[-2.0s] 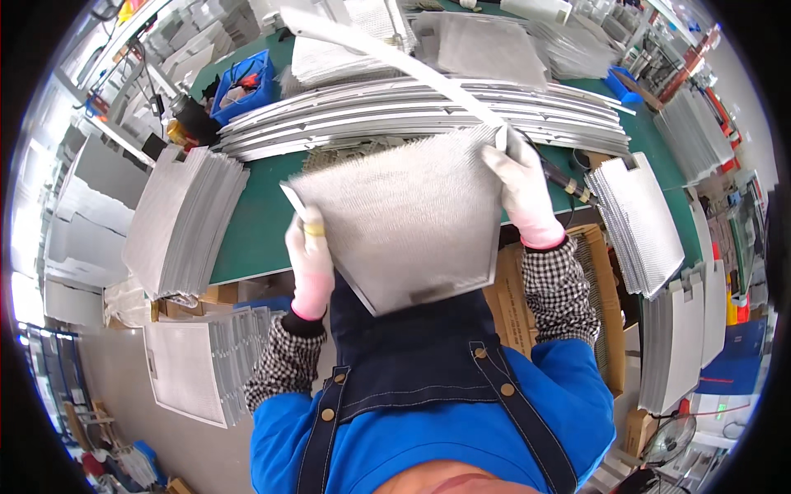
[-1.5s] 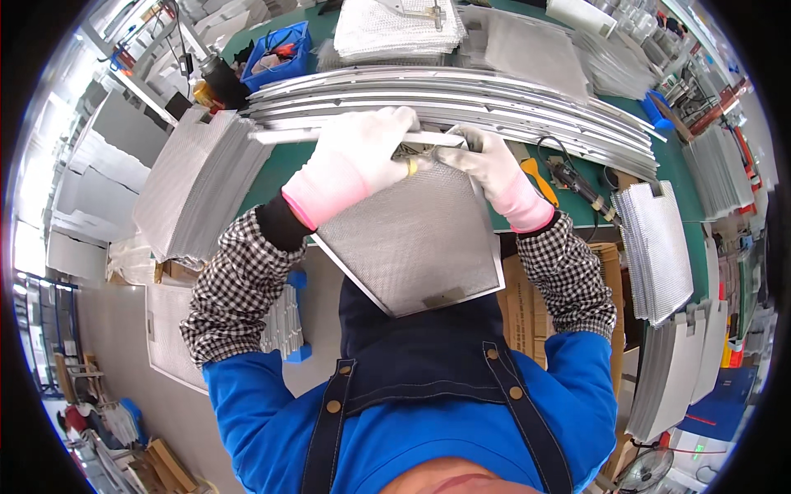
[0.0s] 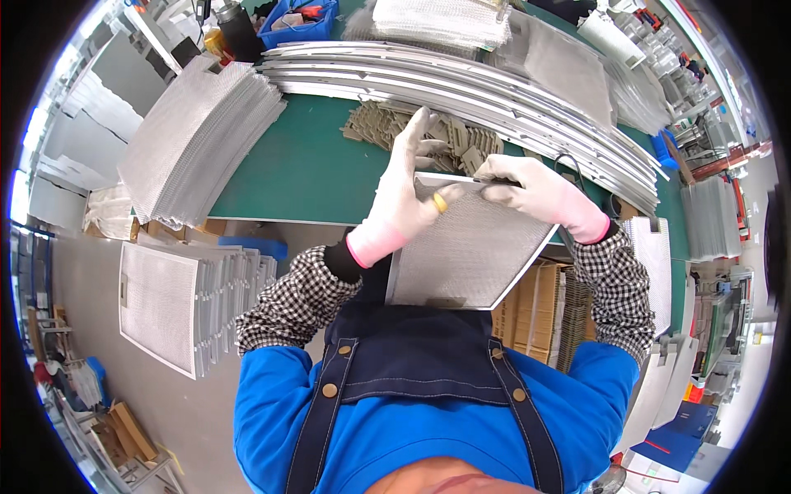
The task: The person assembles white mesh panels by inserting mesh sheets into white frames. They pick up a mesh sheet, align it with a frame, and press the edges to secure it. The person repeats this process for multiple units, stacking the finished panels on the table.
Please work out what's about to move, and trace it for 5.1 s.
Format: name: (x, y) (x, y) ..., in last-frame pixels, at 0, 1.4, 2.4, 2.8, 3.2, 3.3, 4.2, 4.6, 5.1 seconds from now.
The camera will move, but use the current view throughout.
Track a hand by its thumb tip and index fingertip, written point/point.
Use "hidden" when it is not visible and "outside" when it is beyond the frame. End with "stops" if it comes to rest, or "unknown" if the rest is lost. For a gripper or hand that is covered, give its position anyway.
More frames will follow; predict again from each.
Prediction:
framed mesh filter panel: (467, 245) (453, 242) (455, 235) (359, 137) (347, 129) (338, 122) (339, 118) (335, 119) (334, 123)
black-handled hammer: hidden hidden hidden (575, 219) (533, 181) (535, 177) (613, 51) (559, 56) (528, 145)
left hand: (467, 193)/(416, 109) (399, 179)/(395, 159) (448, 164)/(444, 147) (480, 164)/(476, 92) (468, 143)/(455, 120) (474, 131)/(456, 105) (477, 130)/(460, 102) (477, 122)/(454, 99) (466, 132)/(452, 115)
right hand: (486, 197)/(476, 179) (446, 181)/(451, 159) (474, 191)/(480, 161) (460, 177)/(463, 156) (524, 184)/(530, 181) (521, 170)/(522, 166) (602, 59)/(581, 38) (554, 90)/(545, 57) (518, 152)/(514, 138)

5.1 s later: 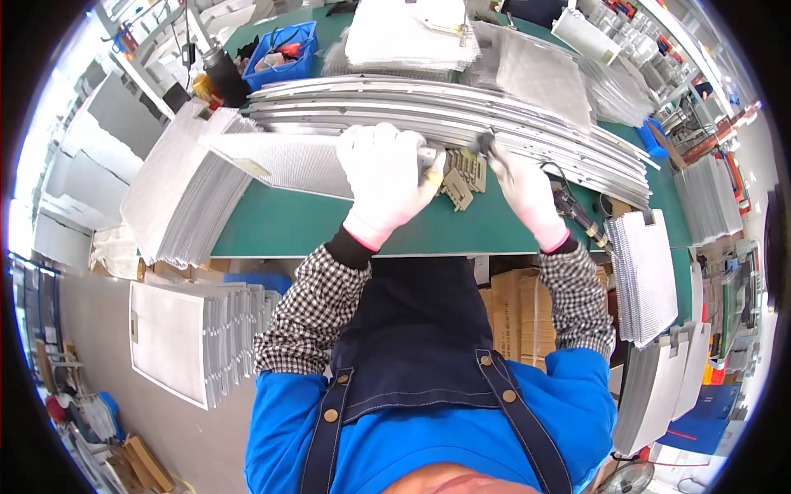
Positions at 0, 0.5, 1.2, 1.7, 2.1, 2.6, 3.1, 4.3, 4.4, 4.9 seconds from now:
framed mesh filter panel: (311, 164) (326, 161) (332, 148) (335, 143) (336, 143) (314, 193) (382, 243) (420, 259) (426, 265) (405, 279)
black-handled hammer: (501, 161) (526, 220) stops
power screwdriver with grey screw feeder: (430, 12) outside (388, 56) (547, 100) (615, 142) (548, 68) (402, 110) (380, 113) (378, 127) (525, 142)
left hand: (436, 157)/(419, 144) (455, 181)/(443, 164) (456, 162)/(451, 139) (453, 175)/(449, 161) (452, 173)/(449, 157) (272, 211)/(227, 188) (267, 193)/(281, 192) (394, 228)/(401, 197) (392, 235)/(399, 207) (402, 251)/(404, 234)
right hand: (495, 168)/(490, 155) outside outside outside outside (634, 9)/outside outside outside/(371, 1) (403, 29)/(354, 10) (403, 99)/(371, 63)

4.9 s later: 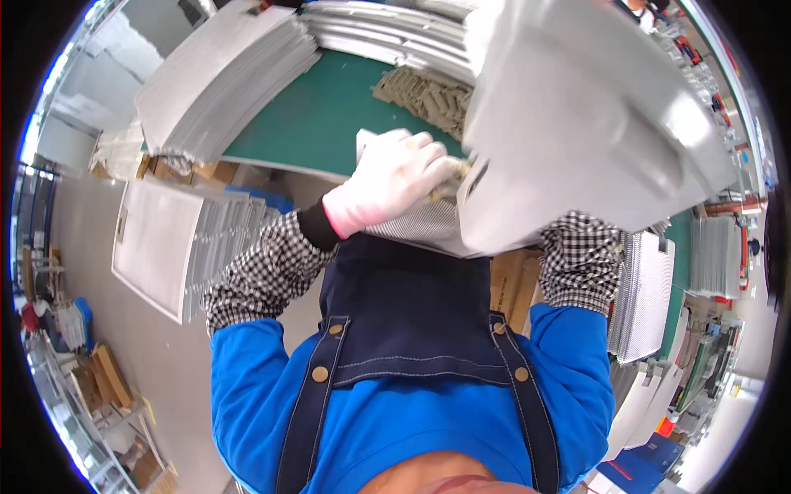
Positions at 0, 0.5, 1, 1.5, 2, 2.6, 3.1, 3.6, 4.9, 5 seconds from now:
framed mesh filter panel: (426, 225) (425, 183) (122, 157) (139, 242) (148, 239) stops
power screwdriver with grey screw feeder: (581, 130) (514, 42) outside outside stops
notched mesh sheet: hidden hidden hidden (192, 70) (192, 70) (192, 55) (351, 117) (447, 177) (441, 184) (440, 186)
notched mesh sheet: hidden hidden hidden hidden hidden (683, 155) (587, 162) (450, 201) hidden hidden
left hand: (446, 192)/(455, 174) (357, 166)/(361, 162) (65, 228)/(64, 221) (111, 295)/(111, 293) (100, 134)/(91, 130) outside (203, 7)/outside (378, 72)/(413, 82) (384, 87)/(423, 95) (387, 88)/(422, 97)
right hand: (532, 34)/outside outside (624, 106)/(640, 112) (648, 106)/(649, 109) (670, 122)/(673, 116) (700, 214)/(703, 205) (635, 198)/(633, 180) (510, 202)/(502, 185) outside outside

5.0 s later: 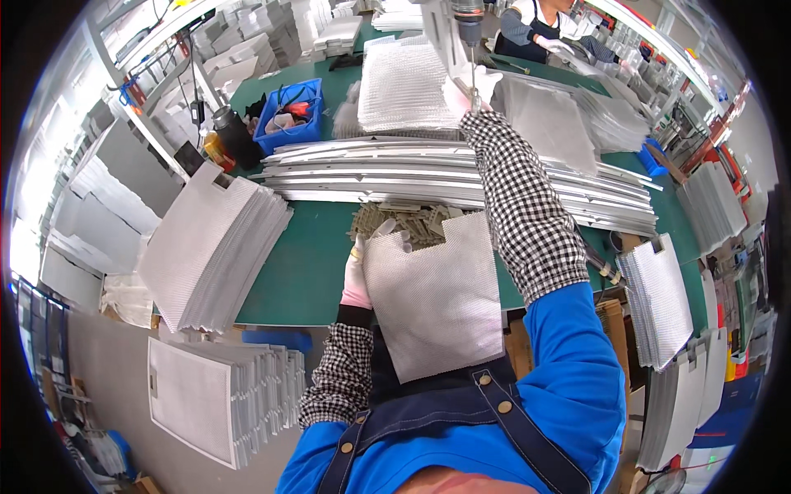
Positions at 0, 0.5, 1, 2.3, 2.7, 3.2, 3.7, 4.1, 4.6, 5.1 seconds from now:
notched mesh sheet: (435, 299) (438, 296) (439, 302) (426, 305) (437, 307) (437, 304) (418, 294) (412, 283) stops
notched mesh sheet: (408, 86) (404, 162) (442, 314) hidden hidden hidden hidden hidden hidden hidden
notched mesh sheet: hidden hidden hidden (611, 127) (451, 302) (442, 320) hidden hidden hidden hidden
notched mesh sheet: hidden hidden (663, 295) (663, 295) (663, 295) (663, 295) (663, 295) (663, 295) (676, 274) (659, 286)
left hand: (359, 235)/(392, 227) (359, 231)/(389, 225) (341, 230)/(395, 221) (344, 234)/(381, 227) (334, 234)/(384, 226) (341, 231)/(390, 221) (338, 233)/(344, 217) (326, 229)/(339, 227) (327, 229)/(344, 223) (323, 232)/(333, 220)
right hand: (455, 74)/(461, 62) (473, 169)/(475, 144) (503, 333)/(495, 307) (611, 140)/(610, 132) (507, 291)/(503, 273) (496, 300)/(488, 284) (565, 281)/(566, 266) (645, 304)/(662, 282) (678, 286)/(683, 280) (631, 301)/(652, 279)

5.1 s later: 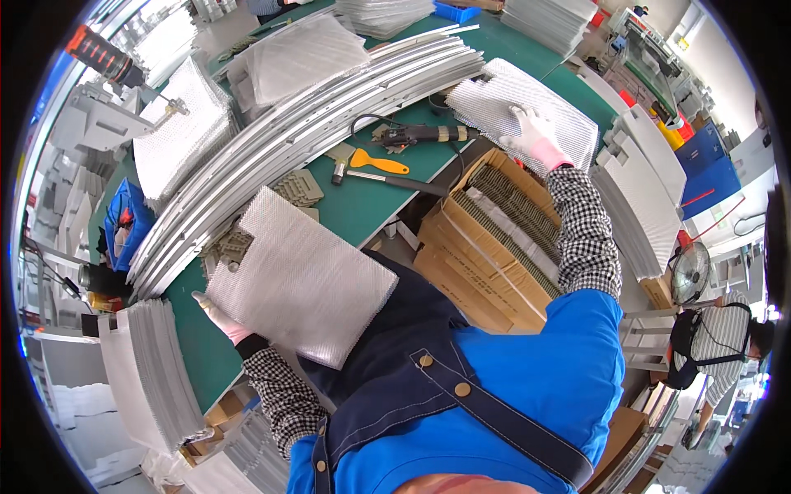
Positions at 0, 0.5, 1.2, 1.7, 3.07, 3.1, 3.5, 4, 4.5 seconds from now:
notched mesh sheet: (300, 278) (303, 277) (304, 285) (294, 289) (307, 321) (306, 320) (307, 303) (310, 310) (315, 303)
notched mesh sheet: (525, 109) (561, 71) (320, 283) hidden hidden hidden hidden hidden hidden
grey-beige latch plate: hidden hidden hidden hidden hidden hidden (264, 185) (270, 244) (264, 241)
left hand: (200, 295)/(203, 279) (200, 297)/(209, 276) (192, 297)/(220, 249) (180, 306)/(206, 256) (223, 375)/(261, 286) (222, 373)/(260, 284) (212, 308)/(251, 251) (205, 314)/(249, 258) (268, 275)/(254, 267)
right hand: (505, 141)/(514, 108) (593, 48)/(585, 27) (335, 218)/(322, 212) (336, 218)/(322, 186) (330, 194)/(320, 175) (329, 192)/(319, 175) (278, 182)/(277, 176) (277, 231)/(272, 225) (272, 229)/(268, 224)

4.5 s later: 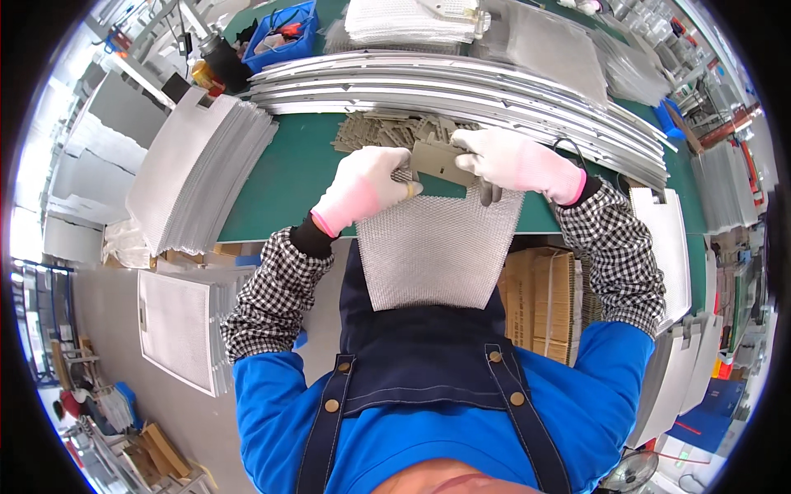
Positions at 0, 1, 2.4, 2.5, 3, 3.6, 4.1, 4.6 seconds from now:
grey-beige latch plate: (442, 162) (435, 180) (442, 170) (447, 174) (453, 187) (461, 197) (464, 211) (448, 210)
long white frame strip: hidden hidden (474, 66) (475, 61) (492, 94) (366, 179) (380, 190) (392, 195)
left hand: (415, 189)/(405, 171) (403, 169)/(412, 145) (372, 161)/(379, 153) (370, 163)/(379, 162) (374, 173)/(387, 166) (388, 188)/(387, 181) (401, 203)/(387, 171) (375, 208)/(360, 173)
right hand: (463, 161)/(454, 152) (475, 184)/(463, 164) (561, 94)/(563, 84) (575, 108)/(578, 97) (593, 148)/(592, 139) (438, 176)/(429, 160) (496, 207)/(485, 185) (534, 201)/(532, 188)

